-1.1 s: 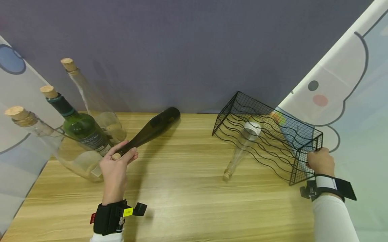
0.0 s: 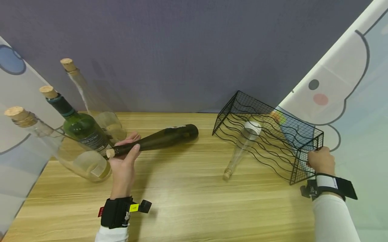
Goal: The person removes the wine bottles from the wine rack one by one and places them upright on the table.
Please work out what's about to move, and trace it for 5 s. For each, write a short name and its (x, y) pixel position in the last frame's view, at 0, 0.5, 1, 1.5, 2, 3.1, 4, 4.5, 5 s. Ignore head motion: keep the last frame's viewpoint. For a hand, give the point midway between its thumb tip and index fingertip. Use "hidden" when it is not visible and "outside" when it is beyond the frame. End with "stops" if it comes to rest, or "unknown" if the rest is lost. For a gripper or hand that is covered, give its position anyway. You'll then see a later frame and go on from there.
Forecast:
dark olive-green slender wine bottle with cork: (159, 140) (161, 137) (157, 135) (162, 133) (161, 132) (158, 137) (170, 144) (179, 145) (183, 145)
left hand: (130, 145) (144, 146) (166, 151) (171, 153) (170, 146) (168, 136) (175, 138) (185, 133) (190, 128)

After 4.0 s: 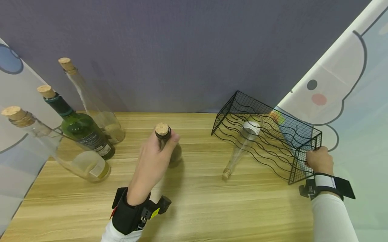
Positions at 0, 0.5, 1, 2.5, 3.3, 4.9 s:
dark olive-green slender wine bottle with cork: (169, 144) (178, 145) (183, 145) (185, 136) (178, 127) (146, 118)
left hand: (174, 138) (185, 133) (189, 128) (192, 124) (183, 114) (145, 100)

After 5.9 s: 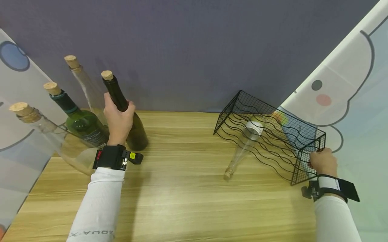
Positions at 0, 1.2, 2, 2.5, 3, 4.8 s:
dark olive-green slender wine bottle with cork: (127, 115) (114, 117) stops
left hand: (121, 97) (107, 96) (84, 71) (99, 53) (188, 76) (236, 155)

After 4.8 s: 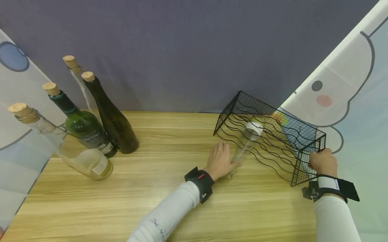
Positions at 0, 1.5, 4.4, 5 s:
clear slender wine bottle with white and gold label: (244, 146) (243, 146) (225, 159) (222, 163)
left hand: (236, 156) (236, 164) (214, 177) (206, 180)

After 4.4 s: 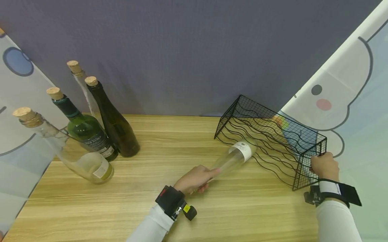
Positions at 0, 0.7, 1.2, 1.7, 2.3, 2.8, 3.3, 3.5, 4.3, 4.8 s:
clear slender wine bottle with white and gold label: (226, 162) (223, 166) (216, 162) (212, 164) (211, 161) (214, 151) (213, 133) (205, 129) (185, 118) (178, 121)
left hand: (215, 180) (207, 183) (196, 179) (186, 180) (183, 178) (185, 174) (193, 161) (190, 157) (177, 151) (170, 150)

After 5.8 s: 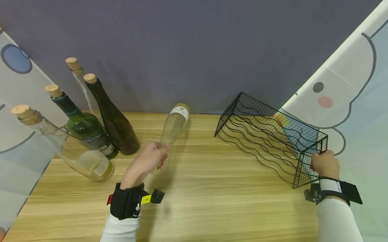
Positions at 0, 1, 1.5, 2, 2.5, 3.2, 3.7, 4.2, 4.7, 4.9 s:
clear slender wine bottle with white and gold label: (172, 130) (173, 138) (172, 139) (167, 138) (164, 129) (166, 134) (167, 133) (165, 132) (171, 135) (171, 134)
left hand: (167, 153) (167, 160) (164, 157) (150, 150) (141, 136) (133, 128) (147, 133) (166, 135) (173, 145) (172, 143)

